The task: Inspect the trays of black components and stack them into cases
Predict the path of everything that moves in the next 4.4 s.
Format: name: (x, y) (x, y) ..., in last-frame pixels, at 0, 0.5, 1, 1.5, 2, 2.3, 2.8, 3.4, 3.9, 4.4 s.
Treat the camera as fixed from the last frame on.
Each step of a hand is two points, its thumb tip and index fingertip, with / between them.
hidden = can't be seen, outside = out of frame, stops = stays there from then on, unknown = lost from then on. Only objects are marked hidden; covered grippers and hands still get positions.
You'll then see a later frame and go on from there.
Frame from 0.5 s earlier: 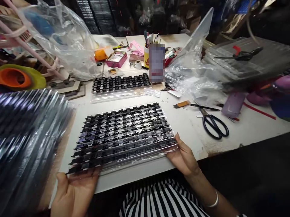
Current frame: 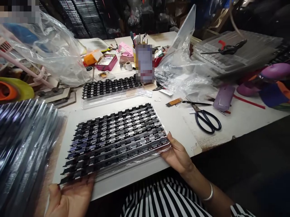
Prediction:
tray of black components: (117, 140) (117, 140) (123, 138) (123, 137) (122, 137) (121, 140) stops
left hand: (53, 182)/(60, 164) (56, 180)/(65, 162) (62, 178)/(72, 160) (66, 182)/(70, 163) (67, 181)/(66, 176) (64, 182)/(66, 177) (60, 184)/(69, 175) (60, 185)/(68, 177) (55, 185)/(70, 171) (51, 183)/(65, 169)
right hand: (168, 131)/(158, 128) (168, 132)/(158, 127) (175, 130)/(163, 124) (173, 131)/(162, 128) (174, 132)/(165, 127) (172, 132)/(163, 131) (170, 138)/(166, 139) (171, 138)/(163, 141) (174, 137)/(163, 143) (178, 137)/(165, 147)

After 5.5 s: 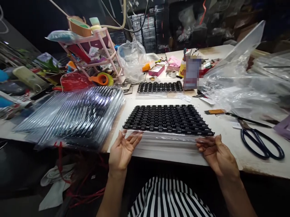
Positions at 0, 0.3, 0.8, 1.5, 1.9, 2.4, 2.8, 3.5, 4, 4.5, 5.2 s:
tray of black components: (166, 121) (163, 128) (156, 132) (160, 134) (159, 132) (158, 128) (160, 126) (161, 124) (161, 125) (162, 128) (166, 127)
left hand: (122, 132)/(126, 130) (117, 130)/(125, 125) (137, 149)/(133, 138) (156, 113)/(155, 104) (119, 129)/(119, 124) (128, 118)/(128, 114) (124, 115)/(127, 113) (121, 116)/(124, 111) (120, 116)/(124, 112) (125, 117)/(127, 113) (116, 138)/(117, 132)
right hand: (216, 135)/(205, 139) (194, 159)/(182, 164) (195, 131)/(189, 128) (146, 191)/(137, 167) (210, 136)/(204, 131) (198, 125)/(193, 120) (202, 117)/(196, 113) (208, 121)/(204, 113) (209, 122)/(205, 114) (199, 123)/(196, 115) (202, 136)/(201, 127)

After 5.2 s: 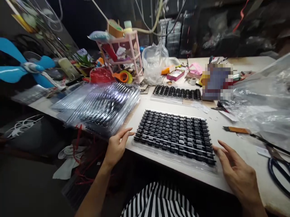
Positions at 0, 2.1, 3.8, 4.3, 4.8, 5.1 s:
tray of black components: (174, 135) (174, 135) (173, 158) (172, 156) (174, 140) (173, 137)
clear ribbed plastic tray: (105, 106) (131, 71) (170, 154) (166, 152) hidden hidden
left hand: (128, 132)/(131, 126) (155, 125)/(143, 107) (133, 142)/(141, 135) (131, 127)/(136, 125) (144, 123)/(140, 122) (143, 130)/(142, 122)
right hand: (217, 152)/(218, 142) (190, 135)/(178, 129) (228, 169)/(212, 147) (243, 170)/(232, 153) (211, 140)/(215, 140) (209, 147)/(196, 133)

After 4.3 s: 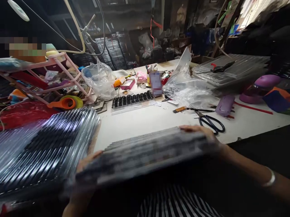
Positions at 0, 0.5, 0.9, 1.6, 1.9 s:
tray of black components: (145, 160) (145, 144) (143, 141) (141, 141) (141, 140)
left hand: (95, 159)/(101, 152) (111, 144)/(108, 145) (112, 153)/(110, 145) (122, 128)/(124, 130) (123, 129)/(127, 130)
right hand: (187, 137)/(180, 129) (169, 127)/(173, 125) (170, 133)/(159, 128) (164, 133)/(155, 129) (164, 134)/(156, 129)

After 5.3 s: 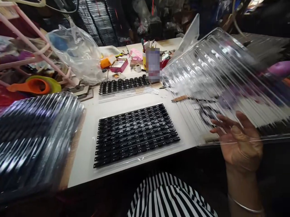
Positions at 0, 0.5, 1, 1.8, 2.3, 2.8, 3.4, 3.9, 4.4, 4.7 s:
clear ribbed plastic lid: (224, 90) (201, 81) (147, 75) (148, 109) (161, 81) (136, 134) (135, 132) (136, 134) stops
right hand: (230, 127)/(237, 112) (240, 121)/(239, 108) (204, 107)/(196, 96) (203, 88)/(196, 86) (156, 136)/(155, 131) (178, 134)/(174, 123) (153, 139)/(149, 119) (156, 115)/(153, 111) (159, 106)/(160, 110) (165, 109)/(160, 110)

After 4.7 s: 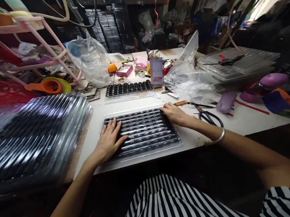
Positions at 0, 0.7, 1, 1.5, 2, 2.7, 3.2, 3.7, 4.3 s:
tray of black components: (140, 133) (140, 136) (148, 156) (133, 117) (140, 136) (136, 142) (170, 143) (213, 166) (227, 169)
clear ribbed plastic lid: (140, 133) (140, 136) (147, 155) (133, 113) (139, 137) (138, 143) (182, 148) (224, 169) (230, 170)
left hand: (125, 135)/(120, 122) (106, 154)/(104, 139) (96, 180)/(104, 163) (79, 129)/(84, 129) (111, 126)/(107, 122) (110, 134)/(109, 123) unknown
right hand: (166, 111)/(162, 113) (172, 121)/(165, 118) (194, 150)/(179, 139) (180, 109)/(179, 112) (159, 119)/(160, 114) (167, 139)/(164, 127) (233, 173)/(218, 159) (253, 161)/(252, 159) (251, 159)/(254, 158)

